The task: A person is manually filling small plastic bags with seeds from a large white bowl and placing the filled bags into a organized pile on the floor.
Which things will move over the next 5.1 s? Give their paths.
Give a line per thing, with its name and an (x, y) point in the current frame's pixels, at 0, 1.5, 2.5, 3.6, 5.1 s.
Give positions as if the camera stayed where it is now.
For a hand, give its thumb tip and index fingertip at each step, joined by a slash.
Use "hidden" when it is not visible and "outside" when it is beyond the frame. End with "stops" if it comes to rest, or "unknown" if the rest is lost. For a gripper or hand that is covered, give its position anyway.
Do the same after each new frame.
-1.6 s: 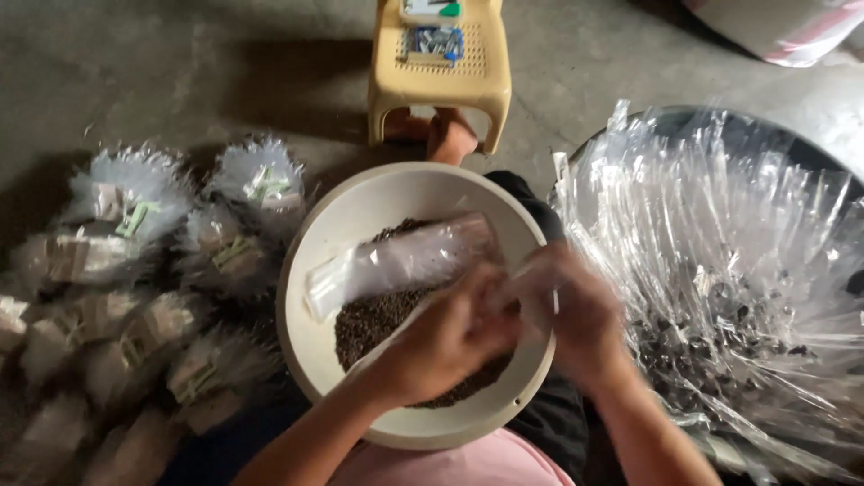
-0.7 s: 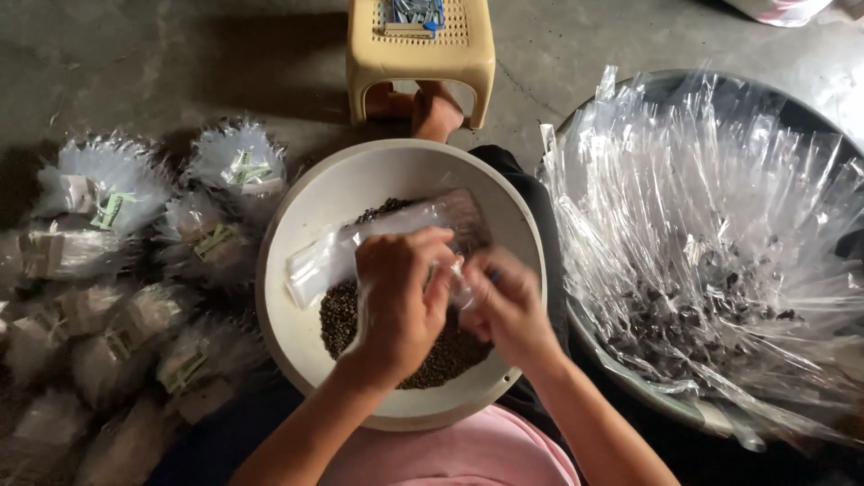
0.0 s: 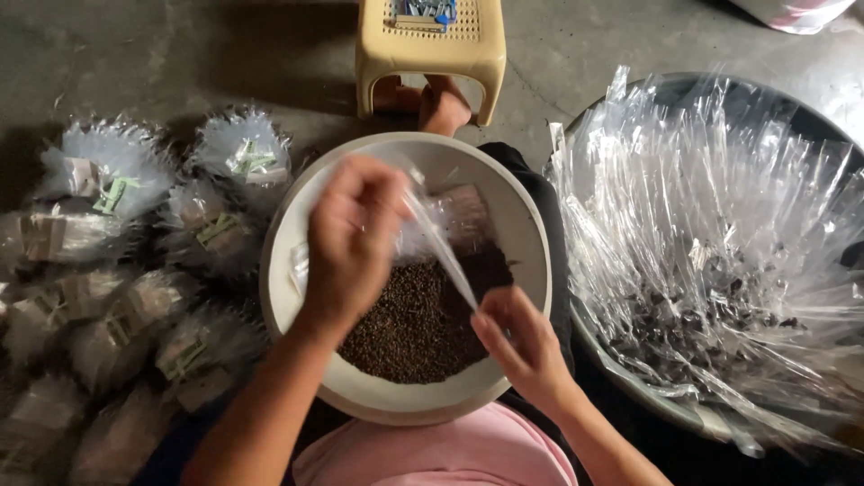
large white bowl: (406, 278) (406, 278) (406, 278) (406, 278) (451, 299)
small clear plastic bag: hidden (447, 313) (511, 238) (476, 275) hidden
left hand: (406, 185)/(417, 198) (459, 325)/(434, 316) (447, 256)/(448, 263) (477, 281)/(475, 276) (340, 257)/(334, 235)
right hand: (480, 319)/(480, 312) (493, 237)/(487, 256) (578, 235)/(569, 248) (483, 284)/(484, 285) (608, 281)/(610, 265)

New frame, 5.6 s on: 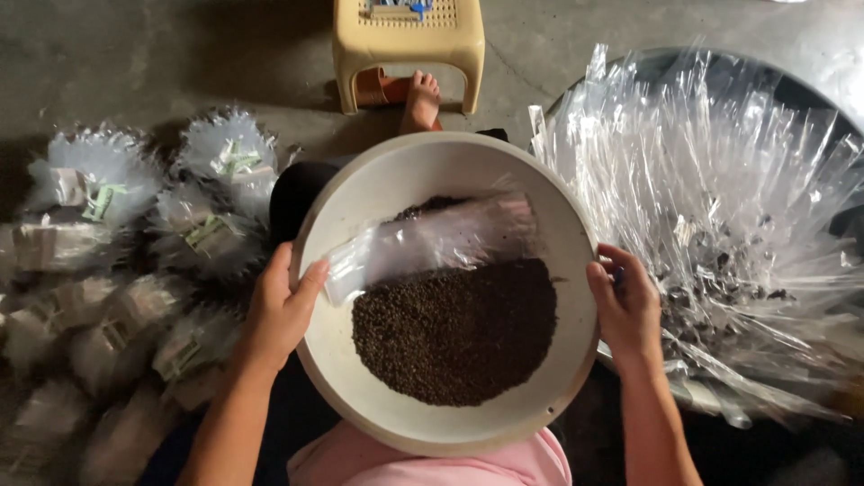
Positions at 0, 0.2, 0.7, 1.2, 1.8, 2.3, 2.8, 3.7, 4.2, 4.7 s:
large white bowl: (445, 293) (426, 286) (409, 275) stops
small blue spoon: hidden hidden hidden (523, 270) (536, 257) (551, 240) hidden hidden hidden hidden
small clear plastic bag: hidden hidden hidden (452, 217) (387, 274) (471, 291) (491, 281) (445, 267) (465, 286) hidden
left hand: (334, 269)/(318, 249) (315, 265)/(281, 231) (487, 221)/(489, 215) (460, 200)/(461, 196) (438, 303)/(372, 270) (490, 309)/(471, 271) (523, 317)/(497, 239) (449, 261)/(454, 255) (455, 250)/(452, 250) (486, 217)/(488, 224)
right hand: (592, 268)/(600, 249) (568, 259)/(577, 241) (547, 243)/(559, 222) (540, 244)/(518, 229) (478, 277)/(467, 267) (542, 254)/(531, 268) (505, 285)/(489, 274) (455, 276)/(457, 271) (478, 280)/(471, 271) (644, 282)/(649, 274)

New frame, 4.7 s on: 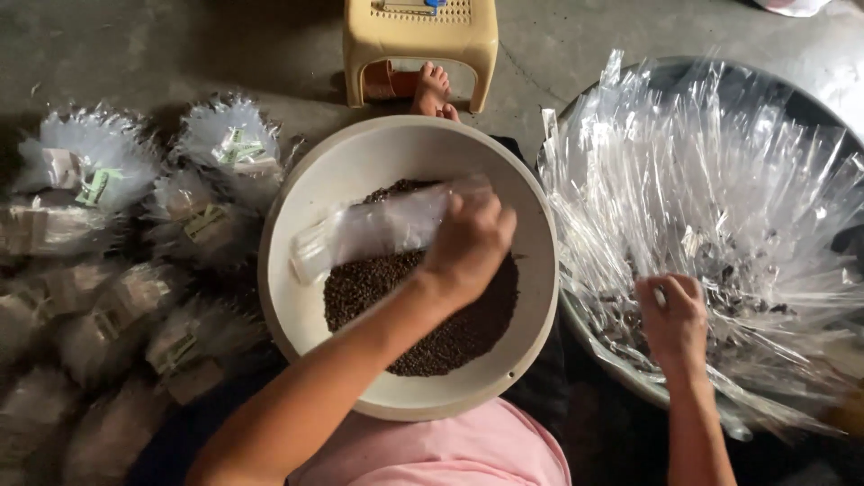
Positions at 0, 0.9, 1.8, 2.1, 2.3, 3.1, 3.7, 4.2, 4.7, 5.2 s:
small blue spoon: hidden hidden hidden hidden hidden hidden (513, 273) (526, 281) (538, 288) hidden
small clear plastic bag: hidden (389, 303) (428, 257) (440, 278) (518, 283) (473, 260) (474, 271) (566, 222) hidden hidden
small clear plastic bag: hidden hidden hidden hidden hidden hidden hidden hidden (492, 254) (420, 303)
left hand: (490, 216)/(492, 223) (441, 329)/(374, 301) (473, 272)/(449, 248) (493, 295)/(467, 255) (512, 325)/(503, 256) (457, 278)/(477, 284) (480, 285)/(471, 279) (470, 211)/(461, 201) (494, 256)/(495, 260) (463, 336)/(407, 299)
right hand: (643, 287)/(647, 280) (467, 269)/(461, 269) (461, 299)/(462, 233) (474, 307)/(468, 284) (527, 298)/(496, 271) (486, 245)/(488, 259) (483, 267)/(473, 250) (599, 276)/(589, 273) (557, 274)/(547, 243) (478, 259)/(460, 252)

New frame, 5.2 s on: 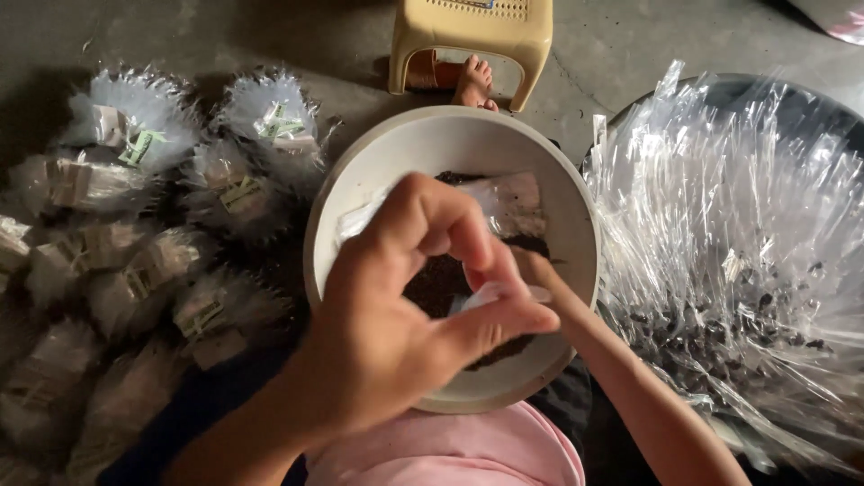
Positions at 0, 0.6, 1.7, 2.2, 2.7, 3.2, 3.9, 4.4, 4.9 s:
small blue spoon: hidden hidden (555, 255) (584, 271) (610, 285) (632, 297) (501, 263) (536, 257) (594, 247)
small clear plastic bag: (497, 294) (539, 257) (530, 230) (505, 315) (566, 225) hidden hidden hidden hidden
small clear plastic bag: hidden hidden hidden hidden hidden hidden (487, 224) (456, 282) (500, 289)
left hand: (536, 331)/(487, 289) (553, 272)/(533, 220) (503, 289)/(531, 287) (498, 306)/(499, 306) (543, 150)/(529, 140) (525, 202)/(515, 202) (489, 234)/(481, 230) (512, 313)/(427, 259) (520, 311)/(497, 265)
right hand: (517, 256)/(497, 247) (575, 272)/(552, 256) (528, 254)/(545, 257) (512, 314)/(508, 326) (588, 293)/(585, 289) (655, 268)/(617, 276) (498, 271)/(499, 212) (491, 268)/(483, 266) (626, 247)/(595, 252)

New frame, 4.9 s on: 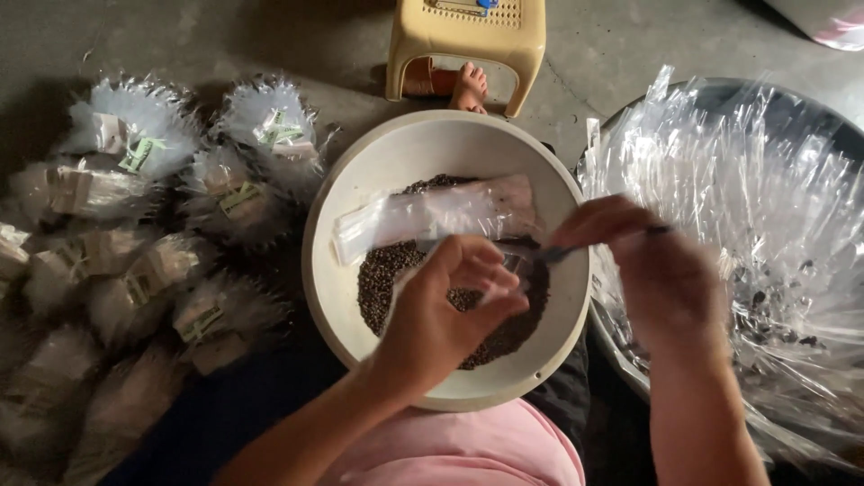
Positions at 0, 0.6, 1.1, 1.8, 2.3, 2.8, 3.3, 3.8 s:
small blue spoon: (594, 243) (669, 216) hidden hidden hidden (661, 286) hidden hidden
small clear plastic bag: (502, 286) (563, 243) (536, 246) (520, 253) (607, 230) hidden hidden hidden
small clear plastic bag: hidden hidden hidden hidden (507, 260) (461, 289) (452, 302) (485, 289)
left hand: (522, 307)/(498, 262) (505, 281)/(510, 296) (500, 265)/(529, 263) (540, 289)/(528, 261) (519, 173)/(516, 151) (419, 288)/(425, 290) (441, 283)/(438, 277) (503, 275)/(504, 275)
right hand: (626, 243)/(594, 248) (639, 209)/(634, 218) (544, 222)/(527, 238) (539, 259)/(544, 219) (633, 284)/(635, 278) (639, 276)/(642, 259) (460, 314)/(475, 314) (496, 293)/(502, 293)

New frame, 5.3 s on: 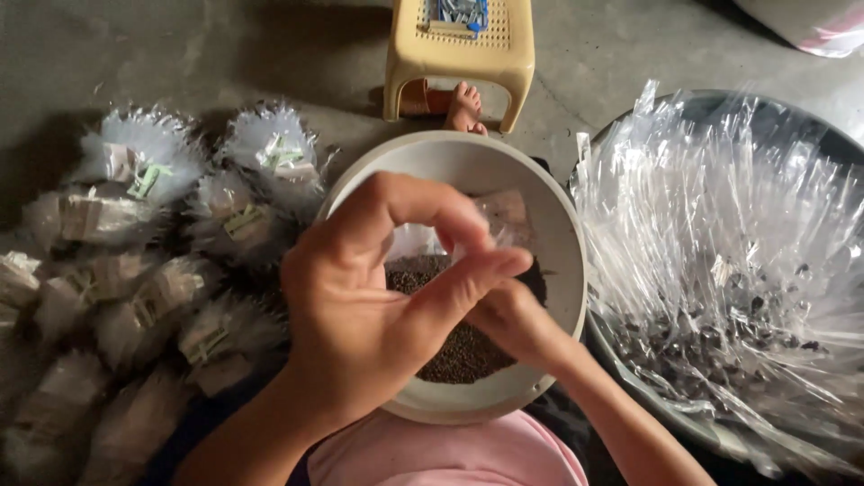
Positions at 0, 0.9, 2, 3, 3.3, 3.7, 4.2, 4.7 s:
small blue spoon: hidden (534, 259) hidden hidden (518, 254) (629, 216) (591, 251) hidden
small clear plastic bag: (486, 254) (517, 237) (609, 231) hidden hidden hidden hidden hidden
small clear plastic bag: hidden hidden hidden (475, 271) (468, 296) (510, 270) (557, 254) (486, 261)
left hand: (515, 267)/(475, 244) (484, 286)/(506, 282) (520, 180)/(520, 184) (523, 305)/(496, 281) (498, 314)/(456, 295) (525, 282)/(513, 247) (543, 296)/(527, 279) (471, 257)/(491, 233)
right hand: (511, 293)/(512, 268) (509, 260)/(520, 264) (634, 291)/(635, 283) (518, 260)/(509, 248) (519, 241)/(513, 259) (648, 207)/(628, 209) (551, 264)/(553, 256) (482, 309)/(486, 273)

